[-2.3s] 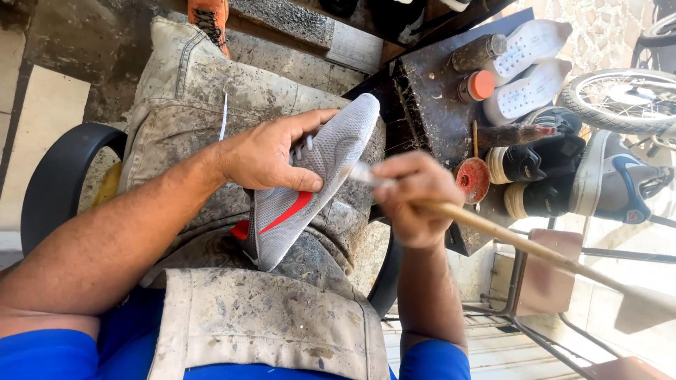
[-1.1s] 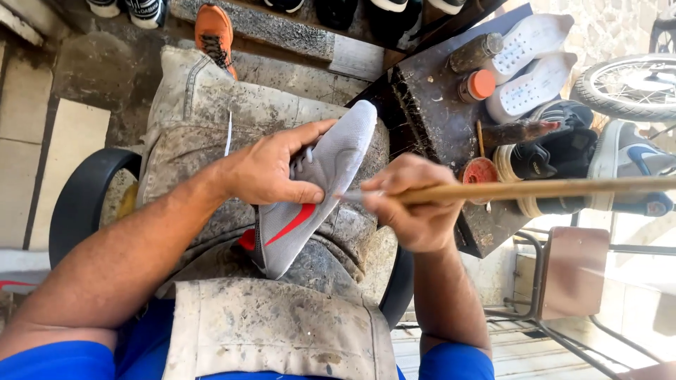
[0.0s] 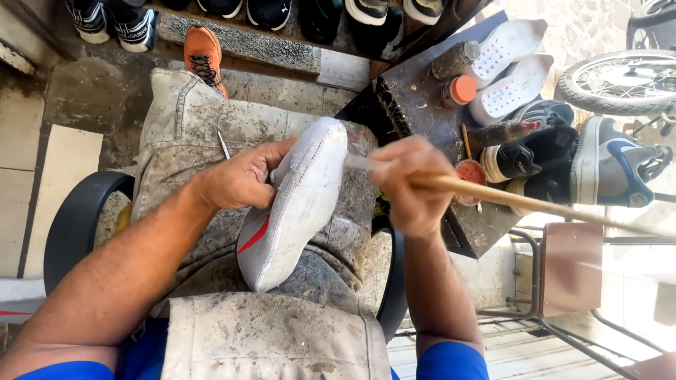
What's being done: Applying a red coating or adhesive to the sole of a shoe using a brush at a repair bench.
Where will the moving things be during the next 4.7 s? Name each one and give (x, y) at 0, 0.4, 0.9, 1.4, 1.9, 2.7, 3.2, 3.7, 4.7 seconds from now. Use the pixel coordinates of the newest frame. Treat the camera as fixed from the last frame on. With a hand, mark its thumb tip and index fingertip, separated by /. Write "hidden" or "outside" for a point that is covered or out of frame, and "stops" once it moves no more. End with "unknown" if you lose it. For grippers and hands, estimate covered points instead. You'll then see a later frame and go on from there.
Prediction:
grey sneaker with red swoosh: (298, 203) (303, 207) (309, 205) (293, 202) (312, 202) (307, 205) (311, 207) (320, 199) (325, 205)
long wooden-handled brush: (502, 197) (518, 175) (518, 137) (462, 184) (533, 235) (567, 213) (547, 253) (562, 234) (472, 198)
left hand: (288, 211)/(324, 157) (294, 218)/(327, 169) (303, 195)/(339, 157) (299, 182)/(333, 143) (330, 176)/(338, 151) (287, 225)/(273, 188) (284, 223)/(269, 208) (298, 230)/(314, 191) (305, 222)/(313, 191)
right hand: (380, 170)/(386, 179) (397, 156)/(403, 171) (403, 130)/(415, 128) (337, 212)/(348, 209) (446, 211)/(463, 213) (475, 184)/(485, 186) (513, 200)/(507, 206) (531, 212)/(528, 221) (390, 181)/(403, 179)

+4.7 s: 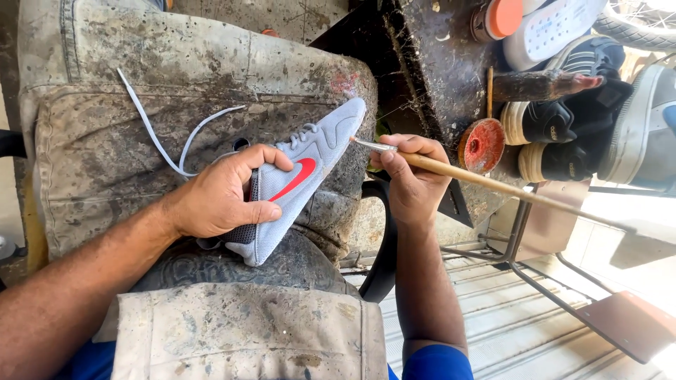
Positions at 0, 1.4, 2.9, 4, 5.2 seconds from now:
grey sneaker with red swoosh: (301, 179) (304, 168) (279, 185) (281, 186) (266, 184)
long wooden-handled brush: (491, 185) (516, 231) (473, 216) (480, 147) (440, 176)
left hand: (275, 203)/(285, 159) (275, 226)/(282, 157) (267, 220)/(273, 162) (266, 221)/(273, 166) (245, 219)/(258, 160)
right hand: (387, 152)/(404, 150) (373, 214)/(393, 209) (350, 174)/(367, 179) (335, 183)/(353, 174) (316, 188)/(332, 201)

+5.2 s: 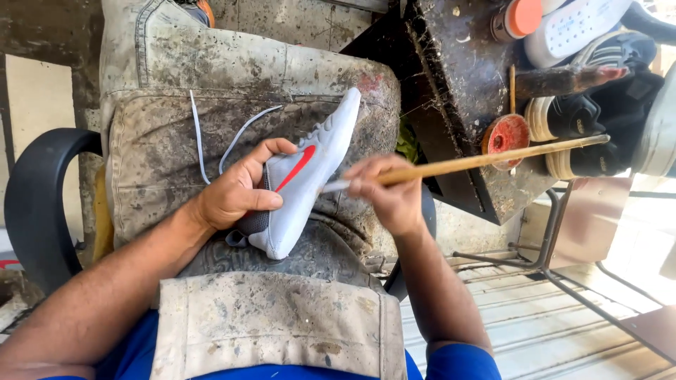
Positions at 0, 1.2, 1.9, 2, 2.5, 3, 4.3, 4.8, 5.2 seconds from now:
grey sneaker with red swoosh: (301, 174) (295, 183) (264, 131) (264, 119) (247, 98) (252, 105) (323, 97) (317, 101) (296, 115)
long wooden-handled brush: (465, 164) (476, 126) (641, 233) (662, 243) (618, 184) (592, 211) (504, 173) (520, 172) (482, 184)
left hand: (282, 205)/(293, 154) (272, 201)/(290, 154) (245, 190)/(247, 131) (247, 189)/(251, 122) (235, 167)/(228, 101) (239, 169)/(235, 102) (288, 191)/(314, 122) (294, 186)/(318, 115) (295, 150)/(297, 71)
right hand: (346, 178)/(361, 190) (358, 136)/(366, 133) (546, 161)/(554, 161) (555, 162)/(564, 161) (521, 146)/(525, 143) (546, 154)/(545, 160) (392, 175)/(411, 162) (389, 185)/(405, 175) (399, 175)/(415, 165)

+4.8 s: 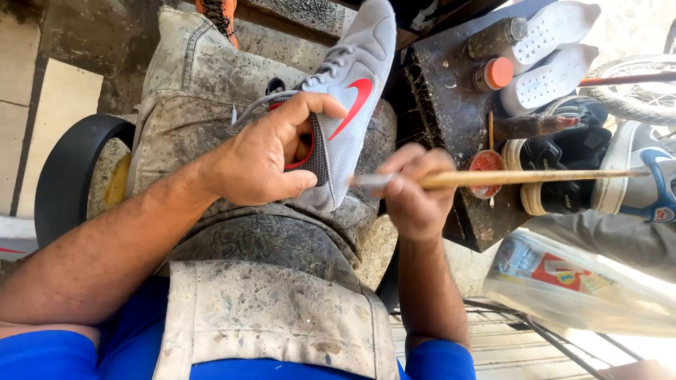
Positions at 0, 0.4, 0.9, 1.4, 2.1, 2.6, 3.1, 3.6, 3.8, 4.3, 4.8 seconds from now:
grey sneaker with red swoosh: (343, 111) (318, 127) (329, 126) (332, 128) (347, 143) (347, 154) (338, 188) (334, 199) (333, 199) (336, 207) (338, 201)
long wooden-handled brush: (496, 177) (468, 197) (483, 217) (510, 221) (523, 202) (529, 213) (509, 243) (484, 249) (488, 246) (503, 201) (477, 228)
left hand: (314, 178)/(343, 121) (313, 156)/(323, 93) (317, 160)/(337, 95) (317, 168)/(347, 104) (305, 198)/(354, 137) (299, 202)/(354, 145) (299, 224)/(335, 186) (307, 231)/(332, 193) (306, 234)/(333, 193) (298, 243)/(327, 202) (305, 238)/(336, 198)
right hand: (393, 183)/(407, 178) (398, 186)/(412, 179) (389, 190)/(406, 189) (389, 185)/(406, 192) (406, 169)/(418, 171) (400, 178)/(408, 190) (408, 197)/(420, 201) (382, 207)/(395, 212) (381, 202)/(395, 211) (412, 170)/(425, 174) (369, 219)/(385, 220)

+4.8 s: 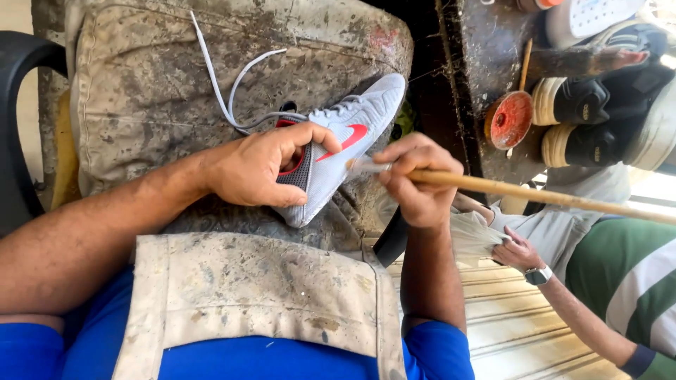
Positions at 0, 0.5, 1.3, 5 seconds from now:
long wooden-handled brush: (509, 190) (520, 217) (493, 200) (622, 178)
right hand: (378, 174)/(396, 177) (383, 164)/(397, 174) (360, 189)/(380, 189) (541, 124)/(547, 131)

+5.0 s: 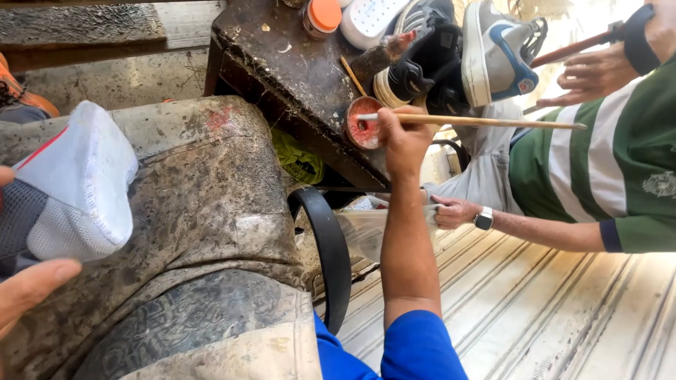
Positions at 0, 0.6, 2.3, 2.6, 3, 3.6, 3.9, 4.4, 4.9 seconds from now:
grey sneaker with red swoosh: hidden (87, 149) hidden outside (48, 201) (50, 188) (51, 198) (60, 187) (89, 220)
long wooden-handled brush: (470, 121) (395, 141) (315, 97) (365, 186) (348, 165) (350, 275) (315, 154) (345, 201) (365, 173)
right hand: (387, 111)/(396, 114) (297, 155)/(306, 136) (344, 116)/(324, 89) (248, 211)/(259, 183) (198, 195)/(216, 170) (171, 250)/(188, 252) (179, 208)/(200, 173) (184, 238)/(202, 235) (189, 177)/(205, 173)

